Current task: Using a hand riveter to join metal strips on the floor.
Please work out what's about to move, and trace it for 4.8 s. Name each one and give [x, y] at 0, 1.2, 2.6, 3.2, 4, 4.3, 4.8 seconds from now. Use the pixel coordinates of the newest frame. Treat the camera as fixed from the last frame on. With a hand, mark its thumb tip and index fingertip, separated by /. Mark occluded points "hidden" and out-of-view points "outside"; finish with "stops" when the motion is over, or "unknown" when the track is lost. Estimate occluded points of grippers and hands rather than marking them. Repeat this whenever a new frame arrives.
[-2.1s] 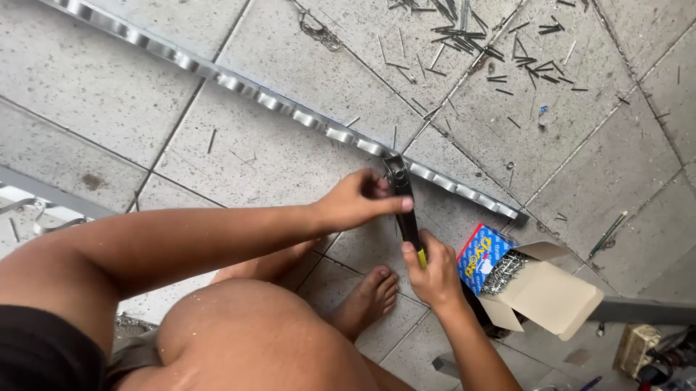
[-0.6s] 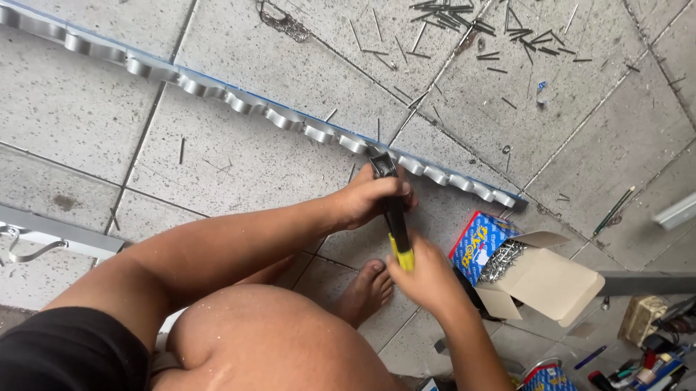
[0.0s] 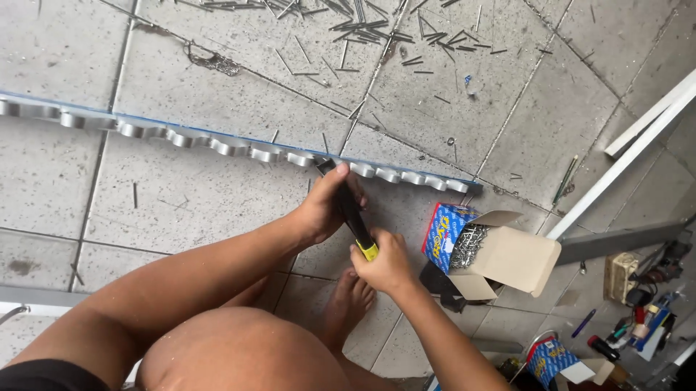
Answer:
hand riveter with yellow grips: [348, 209] [372, 227] [322, 245] [334, 250] [310, 279] [312, 267] [325, 261]
plain aluminium bar: [625, 161] [625, 161] [616, 140] [665, 123] [65, 47] [134, 94] [640, 172]
left hand: [343, 164]/[356, 196] [394, 239]/[379, 221] [322, 275]/[324, 247] [331, 288]/[334, 253] [311, 309]/[309, 278] [319, 293]/[317, 264] [327, 282]/[332, 263]
right hand: [354, 250]/[368, 246] [371, 278]/[374, 278] [522, 258]/[527, 263] [540, 264]/[541, 276] [434, 173]/[452, 156] [444, 195]/[460, 175] [549, 290]/[558, 301]

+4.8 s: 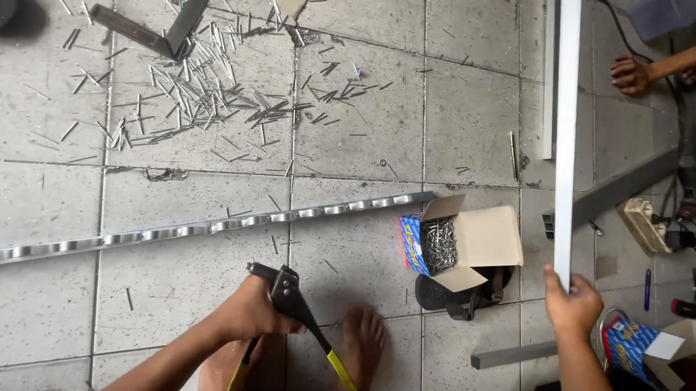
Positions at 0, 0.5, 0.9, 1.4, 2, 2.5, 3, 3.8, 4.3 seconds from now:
hand riveter with yellow grips: [294, 315] [291, 313] [290, 322] [281, 321] [303, 342] [296, 341] [295, 343] [303, 342] [288, 286]
plain aluminium bar: [567, 130] [515, 166] [500, 185] stops
silver blind rivet: hidden hidden hidden [436, 245] [396, 263] [316, 282] [314, 282] [300, 268] hidden
left hand: [300, 334]/[301, 315] [289, 330]/[290, 308] [297, 337]/[298, 318] [294, 344]/[282, 318] [295, 333]/[301, 325] [290, 329]/[305, 316] [286, 334]/[302, 321] [305, 371]/[313, 338] [276, 258]/[280, 268]
right hand: [542, 268]/[558, 276] [500, 303]/[515, 298] [537, 226]/[547, 217] [437, 248]/[435, 240] [401, 273]/[404, 265] [326, 278]/[320, 277] [324, 279]/[318, 278] [359, 293]/[342, 264] [305, 349]/[310, 320]

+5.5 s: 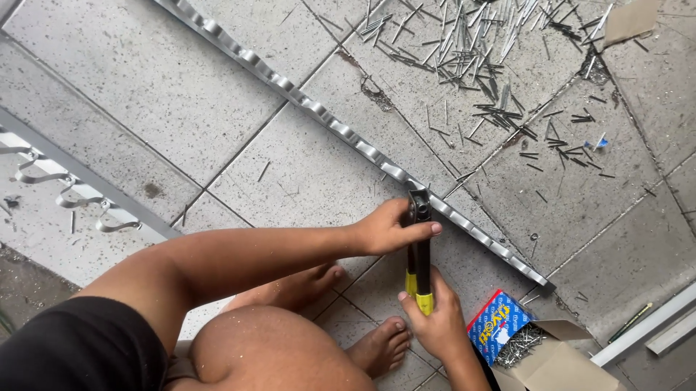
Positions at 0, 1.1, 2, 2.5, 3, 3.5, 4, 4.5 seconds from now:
hand riveter with yellow grips: [420, 248] [433, 249] [453, 263] [453, 257] [446, 253] [487, 291] [455, 295] [411, 316]
left hand: [435, 229]/[420, 235] [455, 228]/[454, 244] [445, 224]/[452, 267] [445, 232]/[446, 263] [447, 220]/[451, 259] [483, 318]/[464, 283] [390, 303]/[380, 251] [357, 313]/[357, 278]
right hand: [407, 296]/[412, 281] [409, 288]/[422, 298] [439, 352]/[436, 311] [405, 319]/[422, 310] [402, 298]/[426, 298] [423, 345]/[425, 323] [425, 283]/[427, 265] [418, 236]/[421, 233]

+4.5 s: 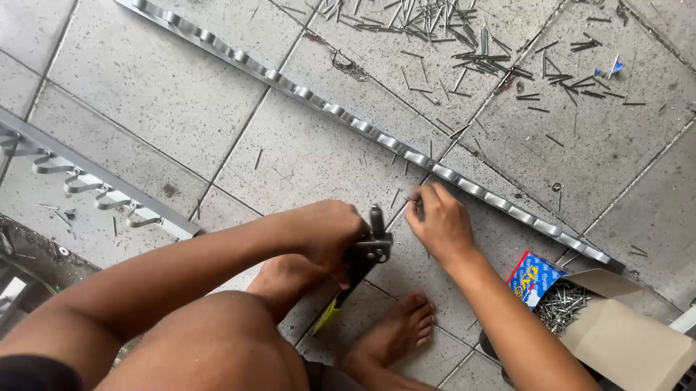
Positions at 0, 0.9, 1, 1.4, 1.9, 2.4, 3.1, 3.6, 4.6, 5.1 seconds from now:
hand riveter with yellow grips: [350, 266] [384, 280] [384, 257] [481, 260] [465, 307] [445, 303] stops
metal strip with wavy hooks: [343, 116] [343, 116] [343, 116] [343, 116] [360, 138] [319, 214] [297, 187] [290, 163] [289, 188] [289, 188]
pile of spent rivet stems: [446, 24] [446, 24] [446, 24] [446, 24] [446, 24] [446, 24] [446, 24] [446, 24] [405, 7] [436, 2]
silver blind rivet: [402, 209] [420, 225] [411, 184] [459, 183] [490, 263] [485, 267] [479, 273] stops
left hand: [341, 284]/[342, 250] [366, 300]/[377, 263] [402, 290]/[393, 255] [414, 239]/[388, 203] [357, 135]/[351, 129] [325, 211]/[312, 206] [304, 194]/[304, 184] [279, 167]/[283, 157] [440, 24]/outside [440, 35]/outside
right hand: [414, 204]/[416, 200] [420, 239]/[419, 213] [443, 244]/[446, 198] [439, 311]/[450, 282] [442, 331]/[469, 309] [405, 218]/[403, 205] [367, 317]/[359, 309] [451, 257]/[445, 247] [592, 185]/[649, 174] [609, 125]/[643, 140]

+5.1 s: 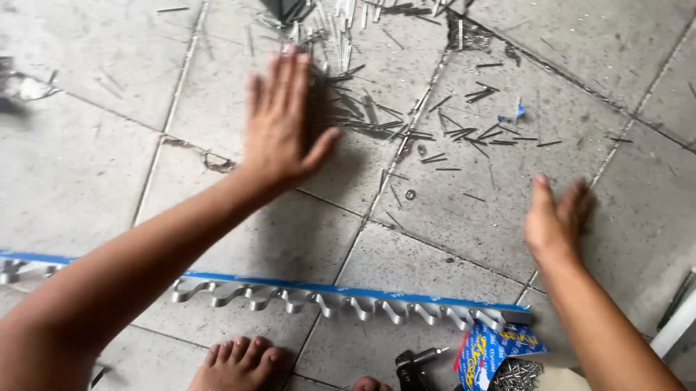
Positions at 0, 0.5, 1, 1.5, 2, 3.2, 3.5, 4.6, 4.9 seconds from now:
steel try square: [285, 13] [285, 13] [285, 13] [285, 13] [285, 13] [285, 13] [285, 13] outside outside
pile of spent rivet stems: [337, 71] [332, 78] [356, 82] [337, 93] [349, 71] [340, 24] [325, 12] [348, 23] [348, 23]
left hand: [338, 127]/[294, 58] [299, 96]/[241, 32] [331, 180]/[320, 90] [271, 45]/outside [187, 62]/[120, 8] [186, 62]/[118, 11] [182, 61]/[117, 9] [179, 54]/outside [182, 45]/outside
right hand: [539, 186]/[578, 188] [551, 161]/[606, 158] [551, 93]/[607, 58] [427, 200]/[487, 149] [310, 119]/[381, 53] [286, 81]/[349, 13] [268, 154]/[292, 78] outside outside

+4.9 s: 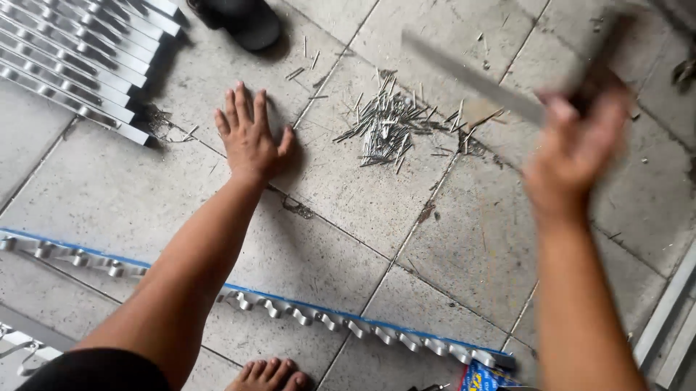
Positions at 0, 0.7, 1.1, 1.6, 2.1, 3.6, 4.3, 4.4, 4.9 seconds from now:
hand riveter with yellow grips: [426, 388] [426, 388] [426, 388] [426, 388] [426, 388] [426, 388] [426, 388] [426, 388] outside
metal strip with wavy hooks: [245, 299] [245, 299] [245, 299] [245, 299] [245, 299] [309, 275] [306, 254] [305, 251] [315, 262]
steel try square: [560, 114] [600, 306] [514, 217] [462, 211] [450, 215] outside hidden hidden hidden
pile of spent rivet stems: [386, 125] [386, 125] [419, 137] [404, 129] [399, 126] [389, 196] stops
flat cardboard scrap: [484, 109] [484, 109] [484, 109] [414, 146] [410, 164] stops
silver blind rivet: outside outside outside outside outside outside outside outside [408, 340]
left hand: [290, 125]/[259, 88] [375, 121]/[354, 79] [411, 169]/[415, 124] [402, 148]/[399, 111] [412, 160]/[392, 110] [373, 294]/[385, 291] [350, 293]/[368, 261] [348, 284]/[361, 257] [363, 295]/[352, 276]
right hand: [566, 100]/[574, 84] [614, 323]/[605, 318] [535, 231]/[549, 234] [488, 215]/[497, 209] [472, 219]/[492, 221] outside outside outside outside

